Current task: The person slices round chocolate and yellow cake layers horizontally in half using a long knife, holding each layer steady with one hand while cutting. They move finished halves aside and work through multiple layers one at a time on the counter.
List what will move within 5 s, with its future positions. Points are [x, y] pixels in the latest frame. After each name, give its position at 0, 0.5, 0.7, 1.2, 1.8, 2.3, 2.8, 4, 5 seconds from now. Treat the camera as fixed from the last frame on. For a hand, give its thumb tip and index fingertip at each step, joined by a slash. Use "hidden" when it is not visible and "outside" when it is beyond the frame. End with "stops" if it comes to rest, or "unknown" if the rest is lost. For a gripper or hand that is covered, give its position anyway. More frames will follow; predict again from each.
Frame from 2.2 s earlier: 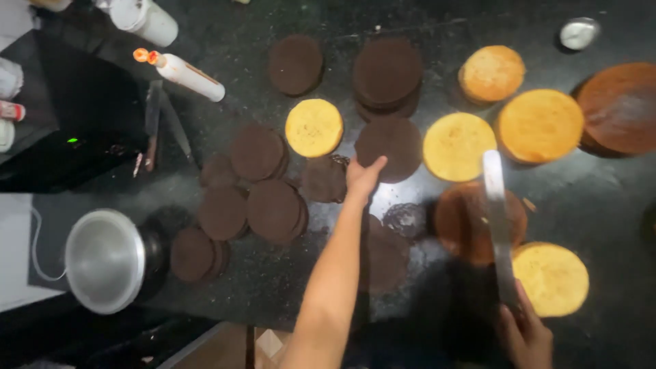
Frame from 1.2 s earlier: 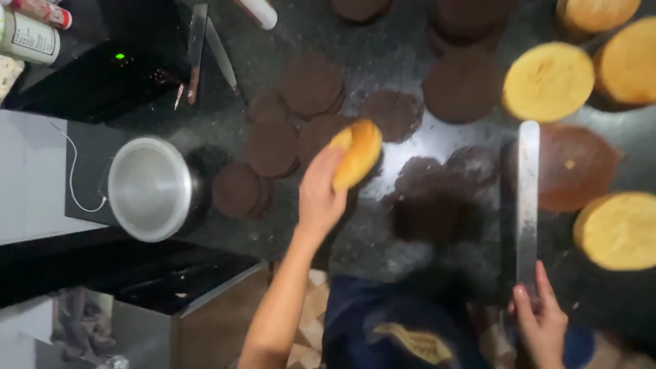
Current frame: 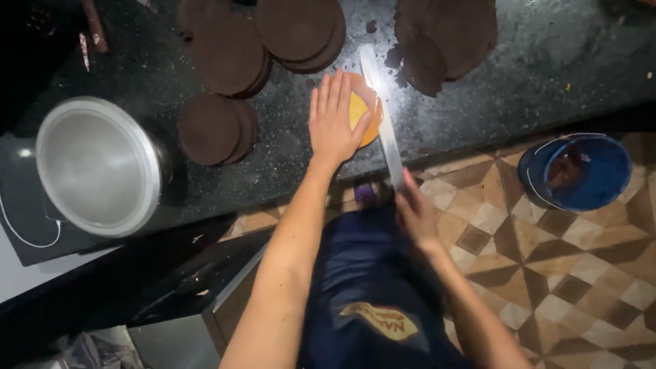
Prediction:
long steel knife: [385, 125] [371, 164] [349, 135] [423, 100] [412, 95] [396, 119] [381, 136] [368, 167] [354, 214]
round yellow cake: [351, 110] [353, 109] [354, 108] [343, 106] [351, 104] [352, 110] [349, 124] [356, 116] [354, 119]
ragged yellow cake crust trimming: hidden hidden hidden hidden [372, 99] [395, 78] stops
left hand: [369, 114]/[345, 74] [368, 112]/[342, 74] [368, 113]/[342, 75] [418, 82]/[408, 36] [378, 133]/[359, 86] [359, 98]/[348, 65] [360, 118]/[341, 83] [351, 109]/[332, 80] [371, 157]/[352, 102]
right hand: [397, 201]/[406, 173] [385, 223]/[391, 196] [367, 190]/[371, 161] [421, 163]/[434, 136] [428, 179]/[438, 148] [408, 192]/[415, 164] [394, 211]/[400, 184] [382, 221]/[384, 194] [403, 266]/[394, 238]

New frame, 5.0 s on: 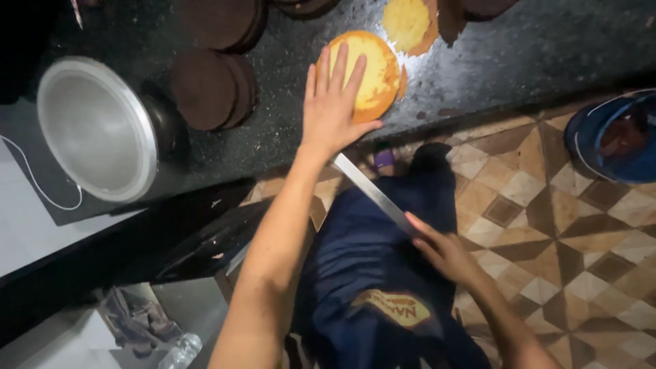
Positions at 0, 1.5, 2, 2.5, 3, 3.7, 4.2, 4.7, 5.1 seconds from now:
long steel knife: [364, 184] [397, 67] [381, 105] [374, 130] [368, 135] [359, 139] [404, 196] [573, 113] outside
round yellow cake: [359, 76] [367, 81] [369, 79] [368, 83] [359, 85] [361, 86] [362, 83] outside outside
left hand: [382, 121]/[359, 55] [354, 60]/[347, 29] [352, 58]/[347, 30] [348, 57]/[340, 34] [339, 70]/[313, 46] [337, 77]/[315, 57] [357, 69]/[335, 56] outside outside
right hand: [416, 241]/[408, 211] [414, 154]/[422, 120] [393, 161]/[397, 130] [387, 176]/[388, 145] [378, 164]/[378, 132] [375, 174]/[372, 144] [462, 250]/[453, 219] [593, 190]/[601, 182] outside

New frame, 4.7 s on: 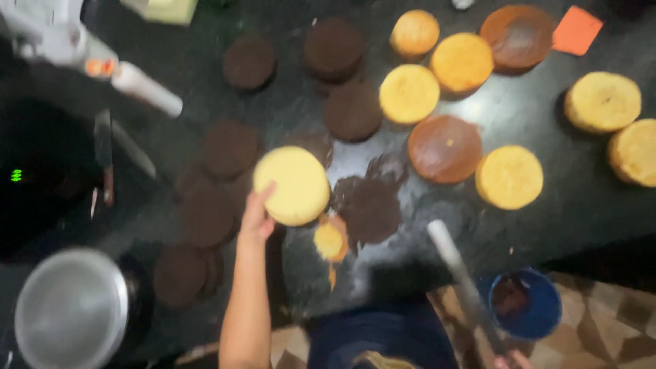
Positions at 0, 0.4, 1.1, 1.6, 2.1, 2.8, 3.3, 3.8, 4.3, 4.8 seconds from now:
long steel knife: [463, 284] [529, 242] [526, 220] [345, 275] [308, 277] [295, 314] [328, 255] [306, 269] [308, 273] [298, 280]
round yellow cake: [291, 184] [284, 88] [293, 75] hidden hidden hidden hidden hidden hidden hidden
round yellow cake: [409, 94] [409, 94] [398, 111] [260, 282] [267, 281] [268, 281] [262, 283] [271, 280] stops
left hand: [274, 184]/[276, 175] [285, 114]/[261, 114] [393, 124]/[380, 99] [277, 307]/[263, 288] [278, 277]/[249, 259] [276, 276]/[247, 258] [287, 265]/[272, 245] [271, 276]/[246, 259] [285, 277]/[264, 253] [279, 271]/[257, 252]
right hand: [491, 350]/[495, 342] [543, 316]/[551, 310] [521, 293]/[525, 288] [379, 329]/[378, 302] [335, 334]/[334, 305] [323, 365]/[319, 336] [349, 314]/[354, 286] [330, 328]/[331, 302] [334, 336]/[335, 309] [320, 340]/[321, 312]

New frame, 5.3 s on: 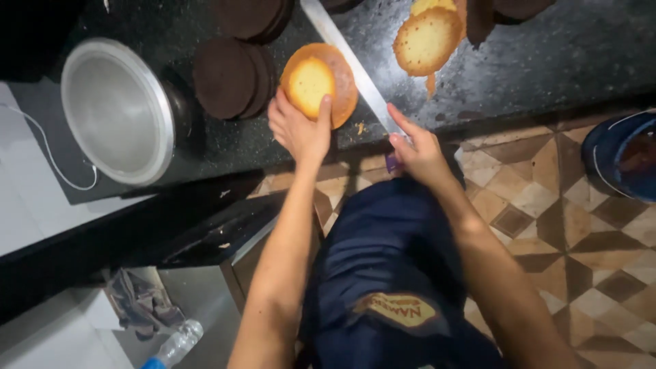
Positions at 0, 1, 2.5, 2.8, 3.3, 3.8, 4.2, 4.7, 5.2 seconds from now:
long steel knife: [359, 77] [369, 130] [355, 149] [385, 99] [383, 91] [370, 105] [367, 116] [372, 135] [355, 140]
round yellow cake: [319, 86] [321, 85] [324, 77] [322, 81] [329, 82] [330, 90] [331, 91] [337, 92] [339, 87]
thin yellow cake layer: hidden hidden hidden [233, 72] [230, 86] stops
left hand: [327, 98]/[278, 86] [335, 73]/[302, 43] [351, 116]/[322, 69] [208, 82]/[203, 79] [350, 72]/[327, 33] [346, 75]/[314, 48] [334, 79]/[294, 66] [342, 77]/[310, 48] [335, 75]/[305, 51]
right hand: [394, 139]/[393, 107] [398, 194]/[398, 164] [393, 197]/[387, 167] [414, 182]/[416, 149] [411, 172]/[416, 140] [397, 177]/[401, 147] [394, 181]/[398, 152] [399, 199]/[400, 169] [377, 189]/[376, 161]

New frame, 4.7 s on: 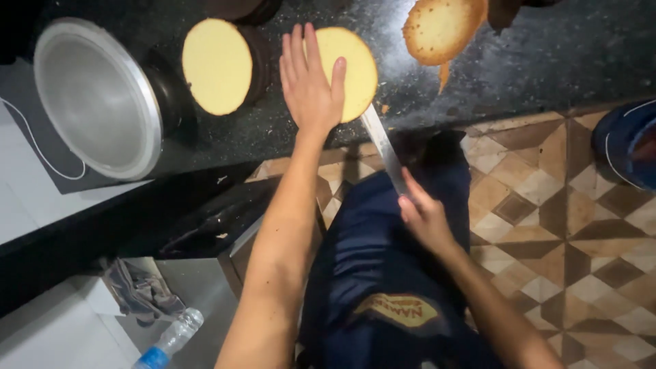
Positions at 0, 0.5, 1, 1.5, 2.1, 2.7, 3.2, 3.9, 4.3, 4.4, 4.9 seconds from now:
long steel knife: [373, 123] [355, 127] [360, 151] [403, 161] [506, 113] outside outside outside [403, 79] [384, 83] [370, 66]
round yellow cake: [336, 75] [338, 69] [342, 71] [347, 64] [353, 72] outside outside outside outside outside hidden
round yellow cake: hidden hidden hidden outside outside outside outside outside [284, 91] [298, 96] [311, 80]
thin yellow cake layer: [217, 66] [217, 66] [217, 66] [232, 54] [341, 71] outside outside outside hidden hidden hidden
left hand: [341, 59]/[305, 25] [333, 56]/[299, 28] [330, 66]/[298, 47] [236, 71]/[222, 80] [329, 86]/[294, 69] outside outside [475, 57]/outside [327, 120]/[305, 94] [312, 104]/[277, 82] [338, 91]/[301, 55]
right hand: [401, 191]/[403, 160] [378, 180]/[377, 151] [406, 211]/[402, 181] [460, 224]/[454, 192] [537, 203]/[554, 168] outside outside outside [459, 144]/[456, 106] [433, 147]/[429, 112] [414, 137]/[413, 102]

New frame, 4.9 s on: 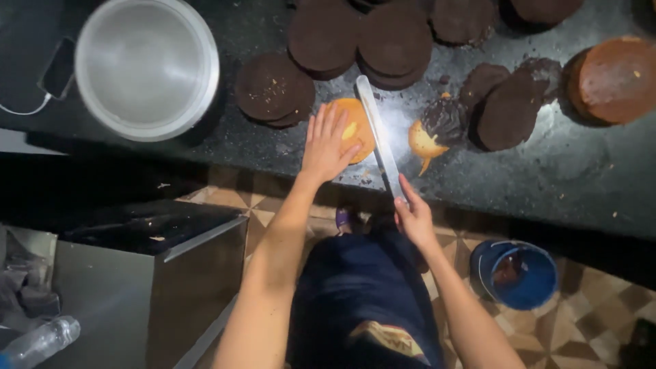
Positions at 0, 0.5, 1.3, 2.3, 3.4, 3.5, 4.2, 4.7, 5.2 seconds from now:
long steel knife: [381, 140] [364, 143] [423, 135] [384, 151] [361, 150] [370, 129] [375, 136] [372, 164] [372, 176]
round yellow cake: [345, 130] [349, 129] [340, 128] [352, 144] [342, 139] [341, 130] [345, 126] [351, 127] [352, 138]
round golden cake crust trimming: hidden hidden [433, 103] [487, 84] [487, 84] [487, 84] [487, 84] hidden hidden
left hand: [358, 146]/[342, 111] [361, 144]/[343, 107] [387, 145]/[376, 109] [364, 143]/[351, 112] [344, 139]/[311, 122] [342, 141]/[304, 125] [343, 140]/[307, 120] [356, 124]/[345, 98] [345, 127]/[332, 104]
right hand: [396, 201]/[401, 177] [380, 197]/[383, 172] [412, 211]/[420, 187] [390, 218]/[399, 193] [375, 205]/[377, 181] [381, 185]/[384, 160] [384, 185]/[388, 161] [382, 223]/[387, 198] [386, 232]/[390, 206]

